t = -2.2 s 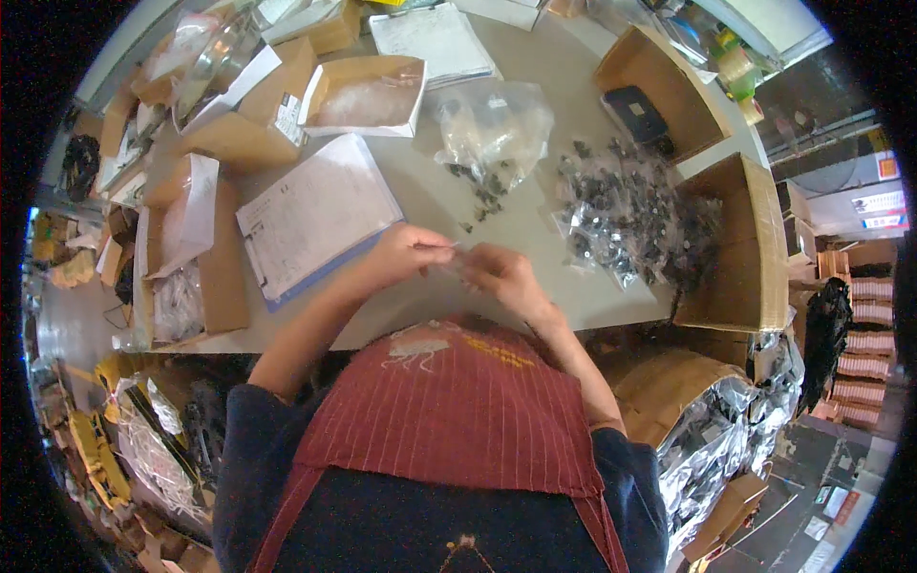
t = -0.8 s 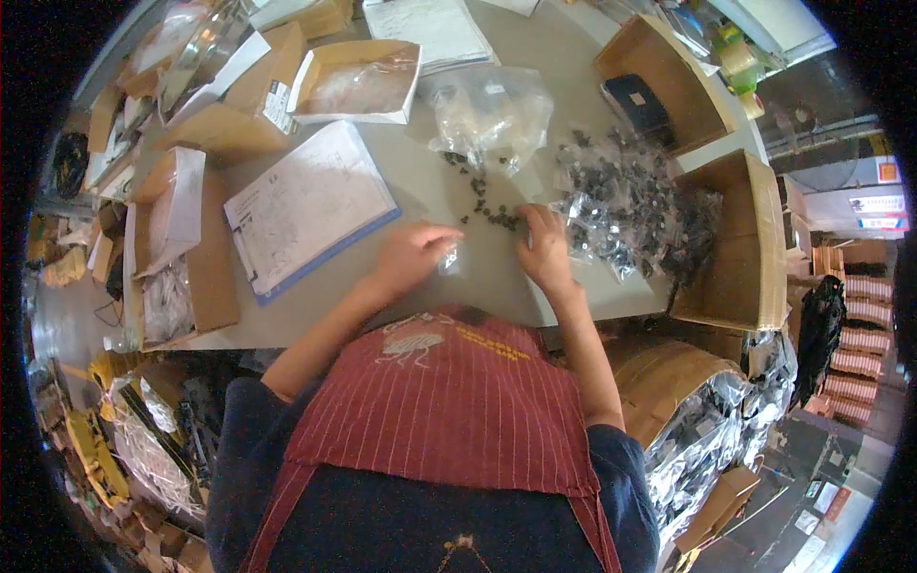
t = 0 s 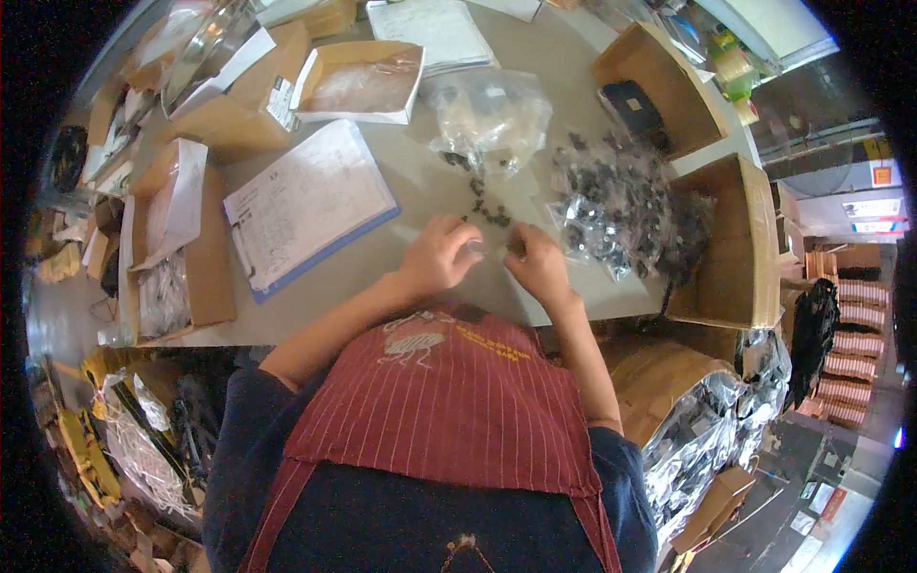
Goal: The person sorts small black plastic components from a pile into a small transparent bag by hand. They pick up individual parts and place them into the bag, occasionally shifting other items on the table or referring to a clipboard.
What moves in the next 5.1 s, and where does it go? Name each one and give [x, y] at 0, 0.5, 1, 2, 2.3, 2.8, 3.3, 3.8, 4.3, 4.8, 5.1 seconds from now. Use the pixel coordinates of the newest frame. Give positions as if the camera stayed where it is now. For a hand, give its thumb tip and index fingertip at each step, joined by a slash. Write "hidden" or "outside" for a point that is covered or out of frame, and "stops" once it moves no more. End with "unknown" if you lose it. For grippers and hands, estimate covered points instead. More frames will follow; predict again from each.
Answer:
small clear plastic bag: [471, 252] [471, 253] [474, 250] [476, 249] [473, 254] [470, 248] [469, 255] [462, 249] [512, 227] [535, 252] [537, 247]
left hand: [476, 256]/[476, 240] [478, 260]/[478, 240] [477, 258]/[478, 238] [476, 257]/[475, 237] [478, 262]/[475, 241] [473, 259]/[473, 239] [463, 247]/[460, 237] [453, 250]/[453, 243] [453, 174]/[453, 164] [372, 96]/[367, 90] [366, 84]/[367, 81]
right hand: [512, 255]/[516, 239] [510, 231]/[521, 215] [493, 247]/[505, 233] [491, 242]/[490, 228] [496, 218]/[505, 205] [495, 248]/[492, 232] [489, 254]/[490, 245] [473, 252]/[473, 245] [530, 222]/[525, 225] [539, 245]/[536, 240] [542, 239]/[538, 232]

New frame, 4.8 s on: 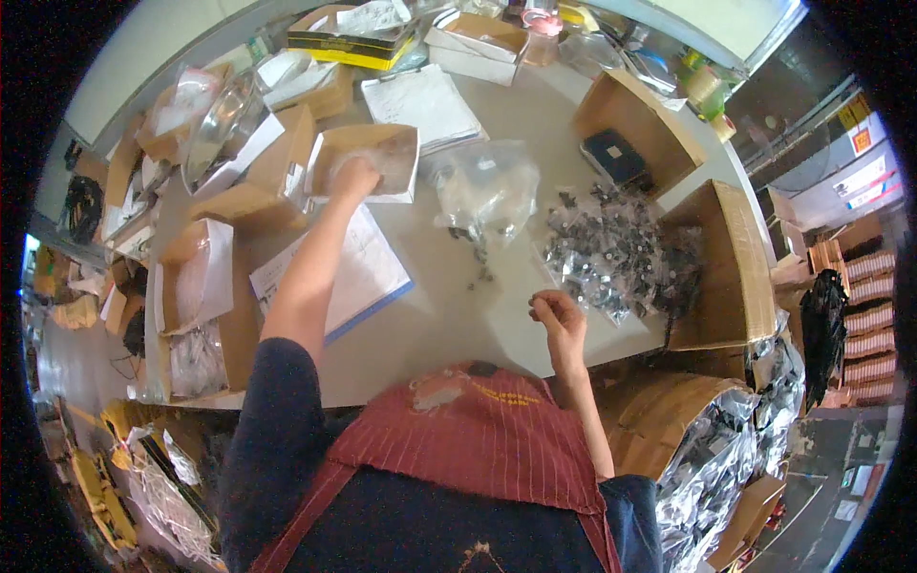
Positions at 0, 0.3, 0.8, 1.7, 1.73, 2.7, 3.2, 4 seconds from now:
small clear plastic bag: hidden [379, 154] [477, 260] [446, 319] [447, 319] [467, 320] [478, 310] [472, 323]
left hand: [377, 175]/[372, 169] [371, 165]/[372, 162] [459, 270]/[465, 260] [449, 319]/[448, 319] [449, 319]/[448, 318] [475, 317]/[463, 314] [480, 322]/[478, 306] [478, 334]/[477, 315]
right hand: [540, 303]/[538, 299] [542, 297]/[539, 291] [492, 270]/[480, 262] [497, 281]/[477, 258] [498, 284]/[479, 261] [514, 293]/[515, 287] [499, 311]/[491, 300] [503, 307]/[503, 297]

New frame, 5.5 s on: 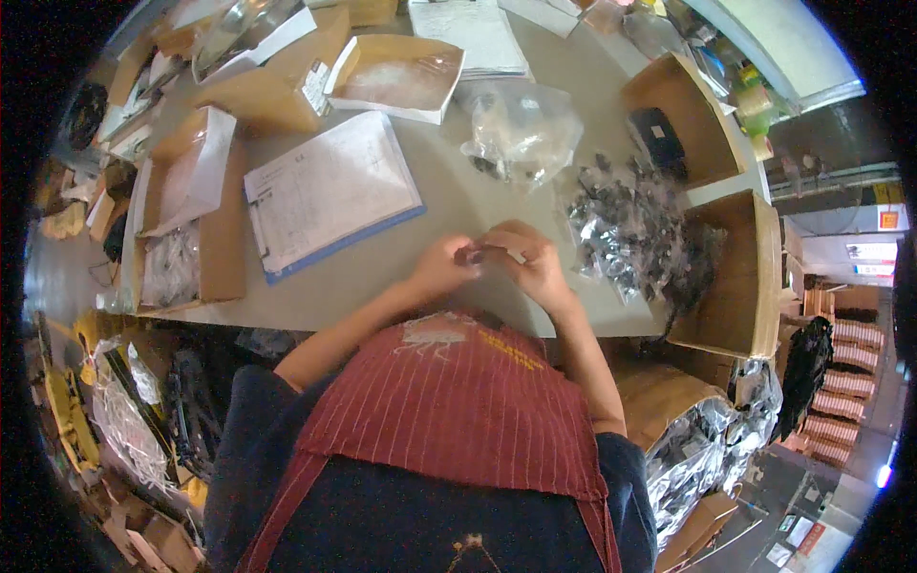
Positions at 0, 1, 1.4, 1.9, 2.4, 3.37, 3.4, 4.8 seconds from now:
small clear plastic bag: [471, 256] [475, 254] [549, 232] [563, 236] [590, 232] hidden hidden hidden
large clear zip bag: [523, 133] [523, 133] [523, 133] [523, 133] [523, 133] [530, 118] stops
left hand: [479, 274]/[478, 256] [467, 248]/[470, 238] [476, 171]/[473, 170] [460, 76]/[462, 72] [424, 66]/[422, 67] [402, 178]/[406, 177] [406, 183]/[409, 181] [441, 247]/[445, 237]
right hand: [495, 255]/[487, 240] [487, 257]/[488, 251] [537, 230]/[539, 228] [559, 232]/[559, 223] [574, 241]/[580, 220] [462, 109]/[456, 109] [464, 106]/[457, 105] [526, 177]/[525, 169]

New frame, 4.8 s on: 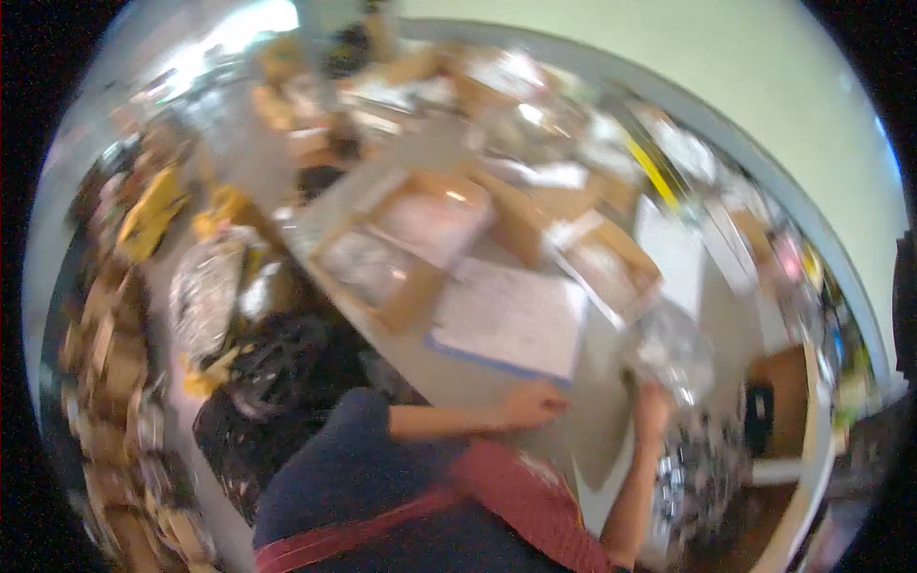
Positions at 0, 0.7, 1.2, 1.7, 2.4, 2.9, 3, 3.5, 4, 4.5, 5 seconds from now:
small clear plastic bag: hidden [587, 393] [633, 354] [630, 344] [568, 396] [574, 424] [574, 424] [581, 426] stops
large clear zip bag: [669, 351] [668, 358] [666, 358] [663, 357] [660, 368] stops
left hand: [559, 411]/[565, 407] [594, 389]/[599, 385] [638, 356]/[641, 356] [633, 347]/[636, 349] [577, 389]/[572, 388] [578, 433]/[577, 420] [578, 433]/[578, 422] [580, 432]/[586, 426] [579, 434]/[586, 425] [581, 440]/[590, 430] [580, 442]/[589, 432]
right hand: [643, 395]/[646, 388] [627, 391]/[640, 381] [624, 404]/[637, 387] [628, 420]/[635, 401] [612, 452]/[631, 425] [630, 432]/[641, 403] [629, 428]/[640, 403] [621, 458]/[629, 440] [623, 444]/[626, 427] [605, 440]/[609, 431] [605, 450]/[610, 442]

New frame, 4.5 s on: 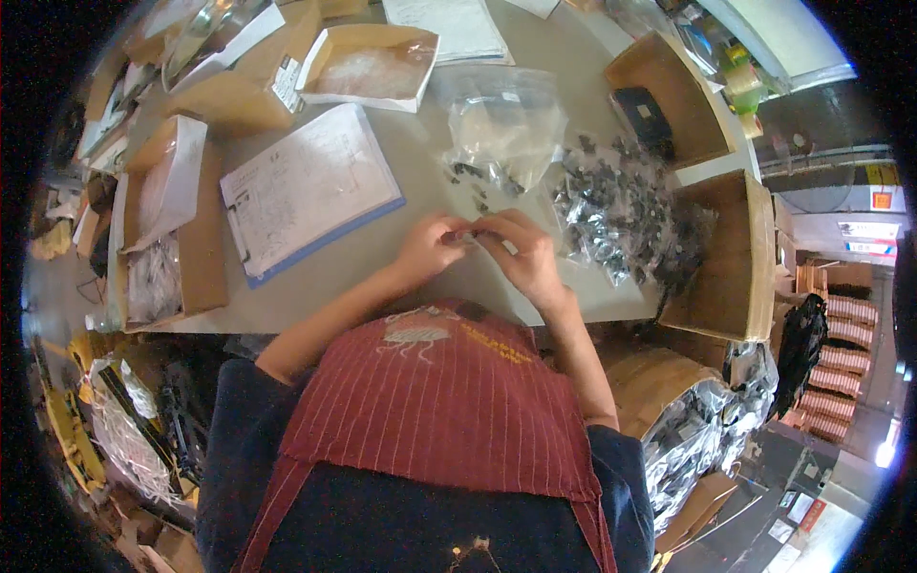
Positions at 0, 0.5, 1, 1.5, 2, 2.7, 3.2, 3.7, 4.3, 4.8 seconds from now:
small clear plastic bag: [461, 238] [462, 238] [460, 240] [464, 238] [457, 241] [464, 237] [456, 247] [466, 232] [585, 176] hidden
left hand: [468, 249]/[470, 232] [469, 251]/[471, 234] [469, 254]/[473, 236] [468, 253]/[472, 235] [463, 253]/[463, 236] [455, 242]/[461, 227] [454, 240]/[453, 230] [460, 217]/[460, 216] [436, 95]/[434, 90] [411, 54]/[405, 48]
right hand: [490, 236]/[486, 223] [503, 242]/[502, 230] [502, 227]/[499, 212] [496, 239]/[491, 221] [485, 244]/[477, 230] [477, 251]/[481, 242] [469, 249]/[469, 240] [481, 240]/[484, 233] [569, 194]/[571, 192] [507, 239]/[507, 231]

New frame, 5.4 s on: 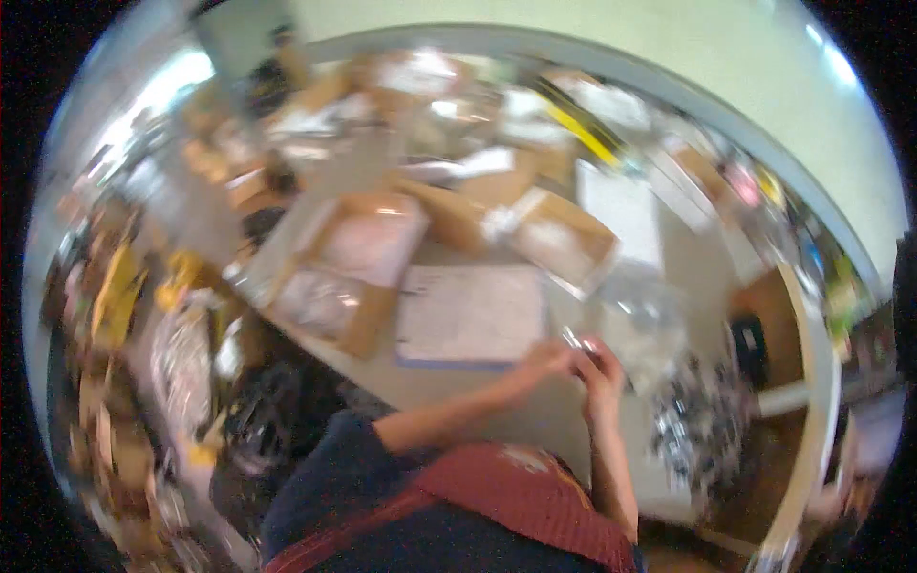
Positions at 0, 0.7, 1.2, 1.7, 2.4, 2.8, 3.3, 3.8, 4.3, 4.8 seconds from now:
small clear plastic bag: [576, 341] [575, 388] [575, 392] [577, 407] [560, 408] [556, 409] [554, 407] [559, 424] [569, 419] [579, 431]
left hand: [571, 352]/[579, 355] [569, 401]/[568, 395] [577, 407]/[565, 396] [570, 419]/[573, 403] [571, 421]/[557, 410] [566, 418]/[556, 408] [565, 417]/[554, 408] [563, 433]/[556, 422] [577, 435]/[568, 420] [584, 451]/[574, 432]
right hand: [579, 354]/[579, 341] [576, 403]/[583, 386] [583, 413]/[590, 388] [582, 431]/[582, 413] [632, 391]/[626, 374] [630, 402]/[630, 381] [623, 394]/[629, 389] [627, 428]/[628, 416] [615, 436]/[619, 426] [617, 429]/[618, 417]

